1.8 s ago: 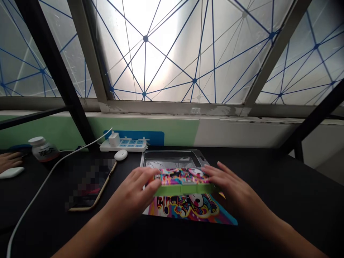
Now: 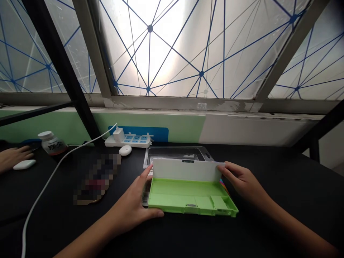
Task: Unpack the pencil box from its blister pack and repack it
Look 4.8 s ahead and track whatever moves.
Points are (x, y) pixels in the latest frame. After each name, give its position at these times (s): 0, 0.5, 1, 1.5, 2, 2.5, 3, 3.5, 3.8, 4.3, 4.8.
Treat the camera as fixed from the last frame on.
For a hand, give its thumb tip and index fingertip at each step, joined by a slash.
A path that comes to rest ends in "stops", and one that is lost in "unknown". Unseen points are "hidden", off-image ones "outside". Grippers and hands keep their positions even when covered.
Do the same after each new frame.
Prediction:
colorful cartoon pencil box: (191, 191) (190, 195) (190, 195) (184, 193) (182, 189) (185, 195) (185, 193) (186, 188) (186, 188) (181, 150) (180, 159)
left hand: (158, 211)/(151, 164) (160, 207)/(158, 179) (156, 193)/(154, 175) (158, 207)/(150, 168) (154, 191)/(155, 172) (156, 203)/(153, 172) (148, 187)/(151, 172) (151, 189)/(152, 170) (155, 204)/(152, 168) (167, 157)/(158, 140) (164, 158)/(161, 148)
right hand: (219, 166)/(217, 176) (226, 204)/(219, 185) (213, 177)/(215, 185) (180, 179)/(184, 181) (185, 178)/(188, 176) (224, 218)/(211, 196) (231, 206)/(218, 196) (220, 190)/(215, 177) (218, 199)/(215, 175) (203, 159)/(201, 145) (196, 174)/(192, 162)

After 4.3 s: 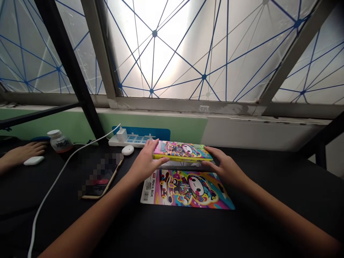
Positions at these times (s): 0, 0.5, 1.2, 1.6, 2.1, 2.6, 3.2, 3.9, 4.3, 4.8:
colorful cartoon pencil box: (183, 152) (182, 161) (174, 159) (171, 160) (168, 169) (169, 171) (173, 174) (179, 178) (185, 177) (162, 173)
printed cardboard backing card: (185, 188) (185, 188) (193, 196) (196, 205) (228, 185) (234, 185) (241, 181) (236, 184) (237, 183) (202, 176)
clear plastic blister tray: (182, 164) (182, 164) (178, 159) (173, 159) (172, 169) (172, 171) (177, 175) (182, 179) (186, 178) (159, 174)
left hand: (168, 159)/(160, 141) (166, 160)/(162, 149) (175, 160)/(170, 149) (172, 161)/(168, 151) (171, 167)/(171, 157) (174, 171)/(173, 160) unknown
right hand: (204, 162)/(203, 148) (197, 176)/(193, 165) (188, 189)/(190, 182) (189, 188)/(196, 187) (215, 167)/(223, 174) (207, 168)/(210, 173) (216, 165)/(217, 167) (209, 166)/(213, 170) (219, 172)/(219, 169) (178, 167)/(181, 161)

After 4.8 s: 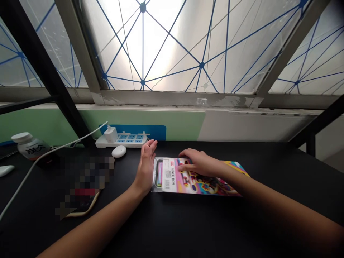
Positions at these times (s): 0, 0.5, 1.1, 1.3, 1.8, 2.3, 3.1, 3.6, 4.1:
colorful cartoon pencil box: (160, 174) hidden hidden hidden (177, 167) (182, 170) (190, 165) hidden hidden
printed cardboard backing card: (204, 177) (194, 176) (194, 175) (192, 172) (179, 178) (185, 184) (192, 172) (189, 170) (187, 170)
clear plastic blister tray: (156, 176) hidden hidden hidden (178, 168) (183, 172) (191, 166) hidden hidden
left hand: (144, 145)/(155, 140) (158, 160)/(152, 145) (159, 153)/(153, 150) (157, 148)/(156, 154) (145, 144)/(148, 153) (171, 181)/(176, 160) (176, 170)/(181, 150) (183, 186)/(179, 175) (186, 185)/(173, 156)
right hand: (177, 168)/(179, 159) (199, 163)/(198, 155) (206, 167)/(205, 160) (207, 166)/(211, 155) (209, 175)/(207, 177) (201, 181)/(203, 174) (208, 175)/(212, 161) (197, 188)/(189, 172) (201, 207)/(189, 168)

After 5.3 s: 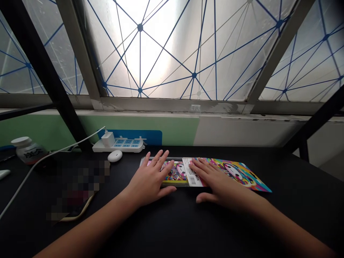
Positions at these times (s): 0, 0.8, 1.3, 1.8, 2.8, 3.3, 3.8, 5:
colorful cartoon pencil box: (175, 173) (164, 164) (164, 163) (171, 168) (172, 166) (170, 166) (171, 167) (174, 168)
printed cardboard backing card: (225, 173) (234, 170) (219, 197) (176, 204) stops
clear plastic blister tray: (176, 173) (167, 166) (166, 164) (174, 168) stops
left hand: (177, 188)/(174, 162) (166, 172)/(164, 158) (158, 165)/(159, 160) (163, 171)/(170, 166) (163, 171)/(170, 165) (164, 171)/(170, 165) (164, 170)/(169, 164) (159, 170)/(157, 151)
right hand: (196, 198)/(190, 164) (211, 172)/(194, 160) (196, 201)/(175, 184) (147, 227)/(143, 210) (156, 204)/(162, 210) (169, 176)/(173, 183) (183, 169)/(184, 160) (191, 163)/(191, 162)

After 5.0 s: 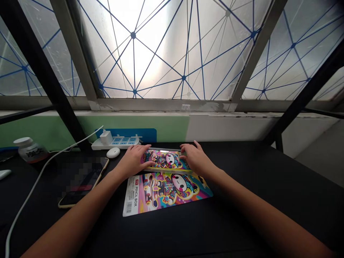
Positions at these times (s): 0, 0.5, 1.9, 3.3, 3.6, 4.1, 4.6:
colorful cartoon pencil box: (167, 160) (165, 155) (177, 199) (167, 198) (168, 197) (171, 191) (170, 191)
left hand: (154, 162)/(151, 146) (155, 161)/(152, 150) (140, 220)/(129, 176) (141, 215)/(133, 178) (141, 215)/(134, 178) (143, 207)/(141, 173) (145, 208)/(139, 173)
right hand: (182, 155)/(181, 154) (184, 153)/(184, 153) (198, 166)/(196, 166) (166, 183)/(169, 184) (167, 184)/(171, 184) (170, 177)/(173, 180) (167, 178)/(169, 182)

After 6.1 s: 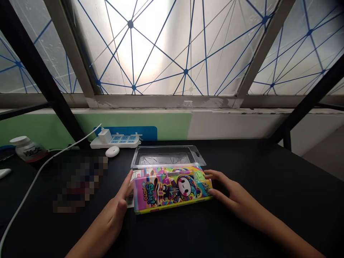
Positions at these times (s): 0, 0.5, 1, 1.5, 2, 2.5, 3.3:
colorful cartoon pencil box: (173, 191) (178, 156) (171, 155) (171, 154) (158, 157) (159, 156) (159, 167)
printed cardboard backing card: (161, 171) (161, 171) (161, 171) (166, 161) (170, 169) (182, 188) (204, 168)
clear plastic blister tray: (168, 156) (168, 156) (168, 156) (172, 142) (159, 146) (162, 150) (161, 163)
left hand: (124, 197)/(131, 169) (162, 167)/(146, 141) (155, 160)/(147, 148) (160, 165)/(159, 151) (152, 160)/(150, 153) (148, 158)/(152, 151) (158, 165)/(156, 155)
right hand: (210, 189)/(204, 171) (209, 167)/(206, 147) (192, 160)/(188, 150) (187, 190)/(175, 176) (184, 197)/(180, 185) (187, 176)/(193, 178) (198, 156)/(198, 155)

